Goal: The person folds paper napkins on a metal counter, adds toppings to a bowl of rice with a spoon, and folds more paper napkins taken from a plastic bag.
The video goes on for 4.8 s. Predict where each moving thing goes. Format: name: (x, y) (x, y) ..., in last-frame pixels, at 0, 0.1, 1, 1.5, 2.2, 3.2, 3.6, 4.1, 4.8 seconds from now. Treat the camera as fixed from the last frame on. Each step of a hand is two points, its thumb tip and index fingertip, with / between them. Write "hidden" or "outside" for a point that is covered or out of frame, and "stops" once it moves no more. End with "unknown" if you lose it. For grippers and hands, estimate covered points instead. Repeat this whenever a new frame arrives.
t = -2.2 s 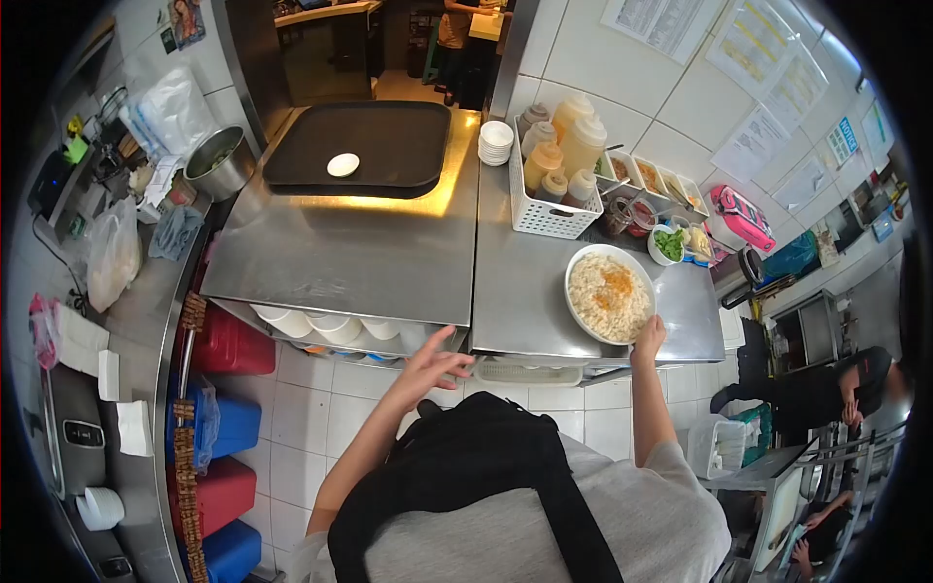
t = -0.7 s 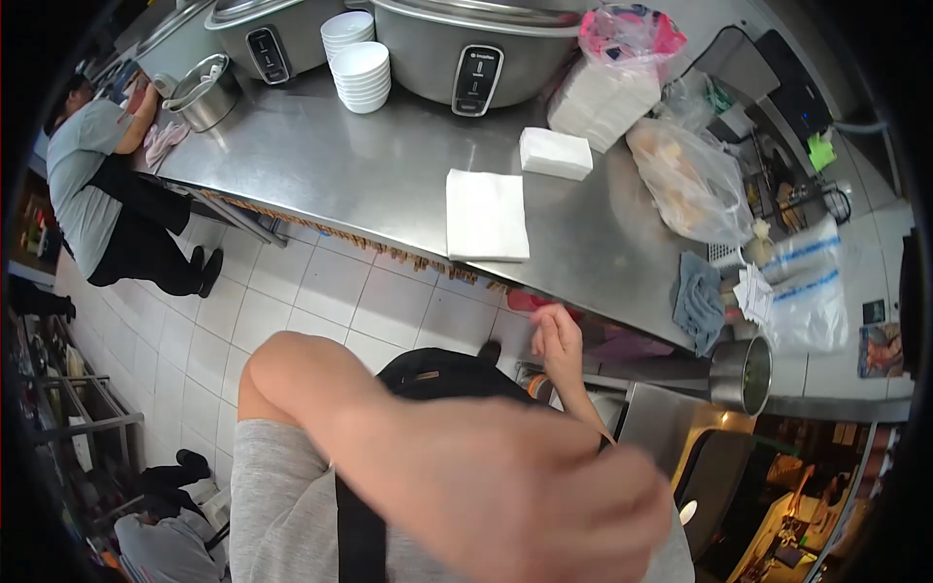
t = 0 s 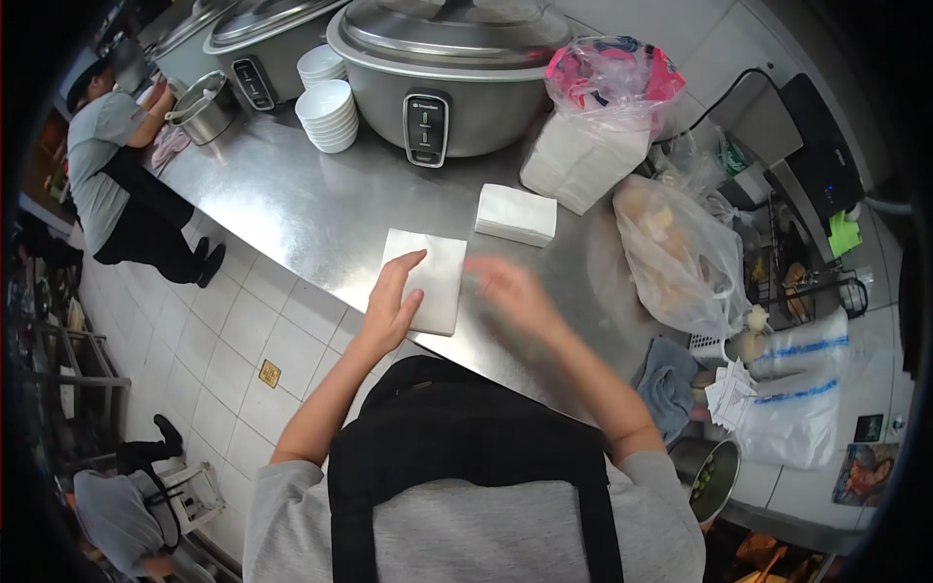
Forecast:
pink and clear plastic bag of napkins: (598, 124) (598, 124) (598, 124) (598, 124) (593, 131) (589, 151) (595, 142) (592, 145) (590, 155)
bunch of folded white napkins: (516, 213) (516, 213) (510, 177) (600, 205) (623, 93) (622, 99) (621, 102) (622, 122) hidden
left hand: (429, 289)/(429, 256) (430, 282)/(431, 255) (506, 216)/(494, 203) (602, 147)/(602, 118) (601, 21)/(604, 10) (669, 32)/(681, 5) (576, 79)/(584, 76) (585, 101)/(590, 95) (595, 143)/(600, 138)
right hand: (479, 279)/(466, 264) (515, 218)/(511, 196) (520, 198)/(523, 164) (597, 200)/(605, 183) (627, 87)/(641, 79) (604, 45)/(602, 48) (609, 71)/(605, 74) (601, 79)/(599, 82) (610, 88)/(606, 97)

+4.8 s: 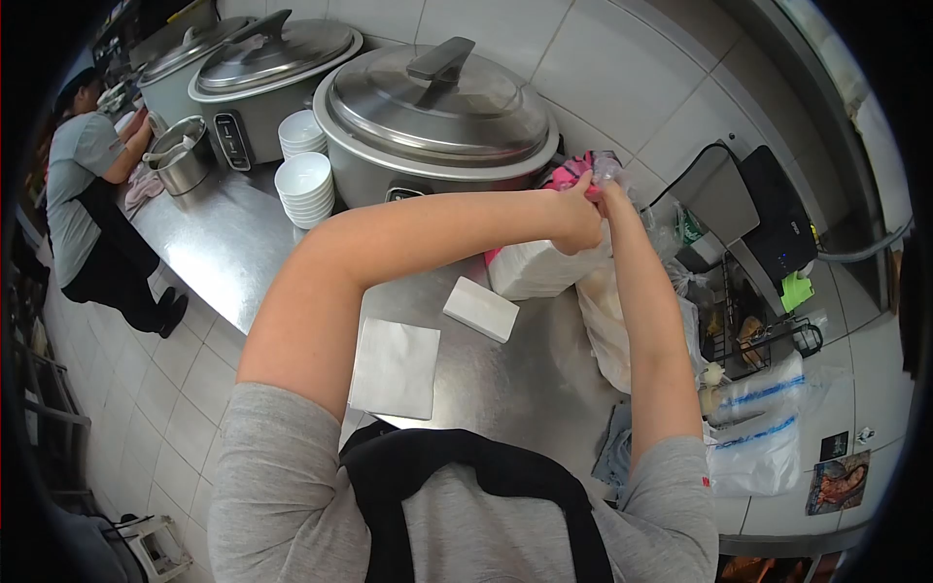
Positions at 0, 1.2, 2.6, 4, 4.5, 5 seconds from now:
pink and clear plastic bag of napkins: (554, 236) (564, 230) (565, 220) (567, 219) (575, 212) (579, 225)
left hand: (567, 244)/(572, 236) (629, 231)/(634, 213) (619, 126)/(618, 114) (618, 105)/(620, 98) (636, 106)/(634, 93) (580, 225)/(579, 219)
right hand: (577, 170)/(572, 179) (584, 188)/(576, 187) (568, 191)/(558, 184) (536, 230)/(533, 203) (571, 228)/(561, 191) (586, 220)/(584, 209)

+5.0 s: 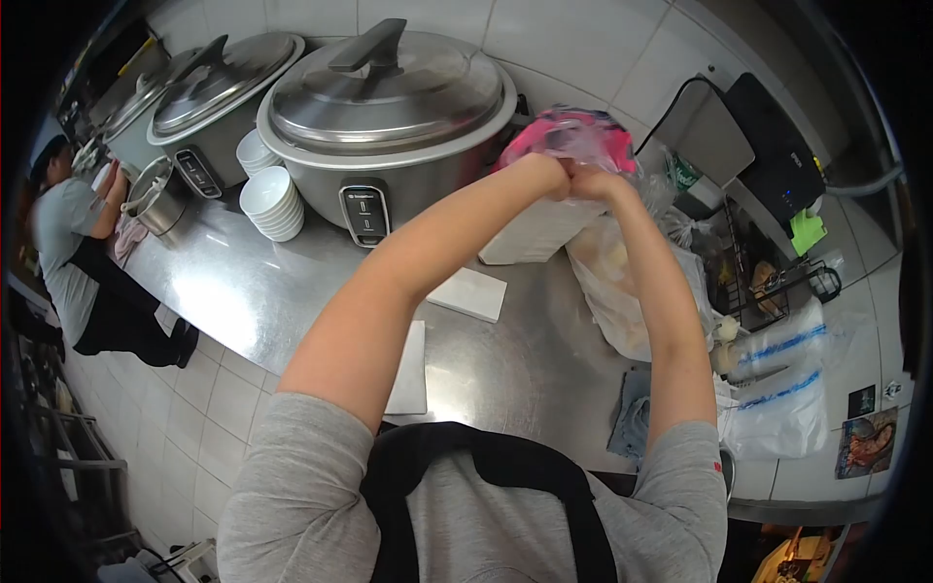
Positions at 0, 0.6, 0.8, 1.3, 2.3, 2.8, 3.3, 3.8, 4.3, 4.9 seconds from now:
pink and clear plastic bag of napkins: (557, 187) (538, 175) (543, 175) (541, 171) (528, 174) (528, 174) (533, 179) (543, 183) stops
bunch of folded white napkins: (468, 293) (468, 293) (468, 293) (468, 293) (453, 283) (445, 261) (669, 99) hidden hidden hidden
left hand: (556, 186)/(555, 180) (549, 161)/(548, 159) (587, 181)/(587, 177) (566, 181)/(570, 170) (421, 307)/(435, 298) (462, 275)/(457, 258) (545, 128)/(540, 75) (596, 57)/(595, 53) (630, 65)/(625, 45) (388, 117)/(361, 75)
right hand: (562, 180)/(559, 169) (584, 131)/(573, 129) (618, 132)/(631, 141) (616, 121)/(616, 103) (457, 306)/(455, 273) (462, 293)/(465, 269) (672, 115)/(741, 106) (565, 127)/(563, 121) (516, 124)/(522, 122) (497, 159)/(508, 146)

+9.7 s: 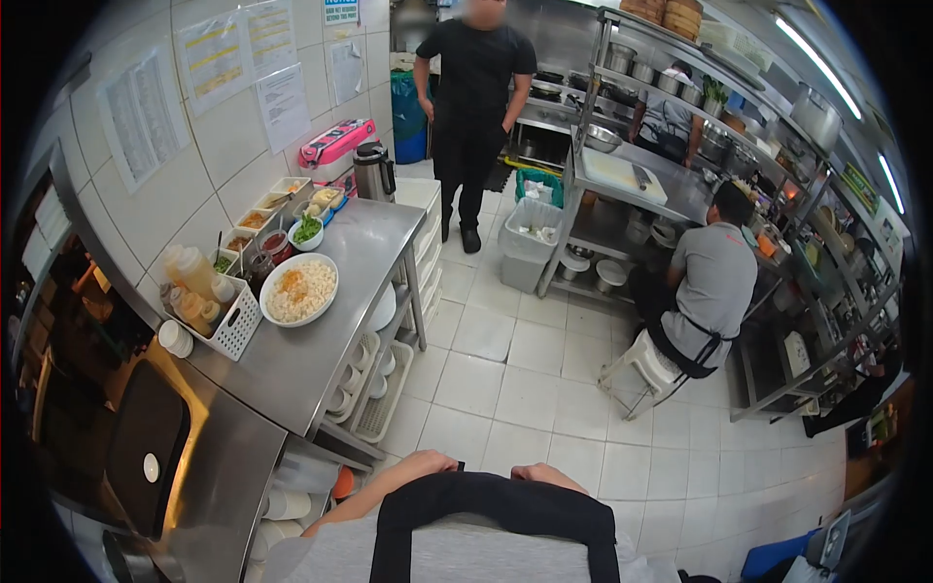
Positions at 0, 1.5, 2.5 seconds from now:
left hand: (454, 473)/(448, 474) outside outside

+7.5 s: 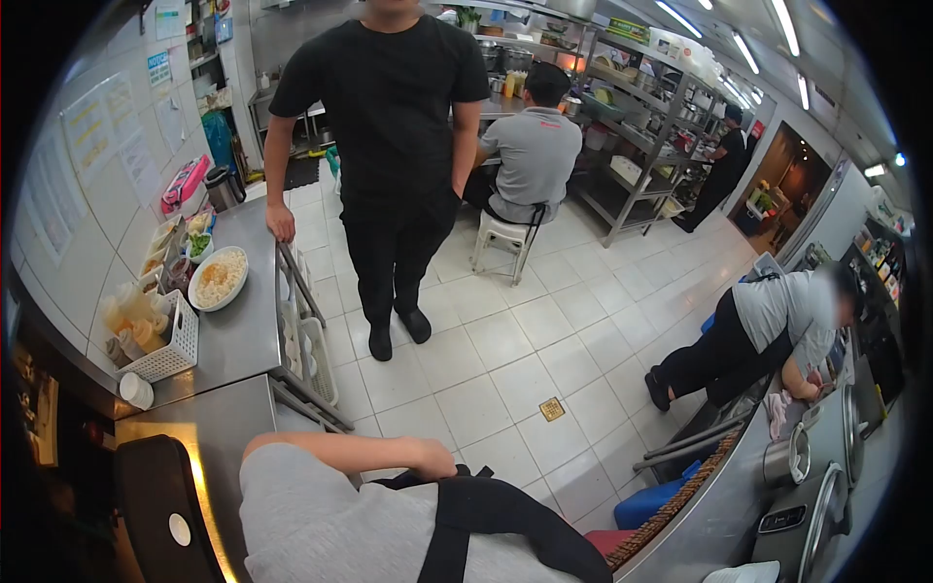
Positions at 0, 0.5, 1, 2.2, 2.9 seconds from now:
left hand: (434, 477)/(431, 471) (434, 483)/(452, 487) (426, 492)/(426, 486) (438, 478)/(432, 472) (436, 479)/(431, 474)

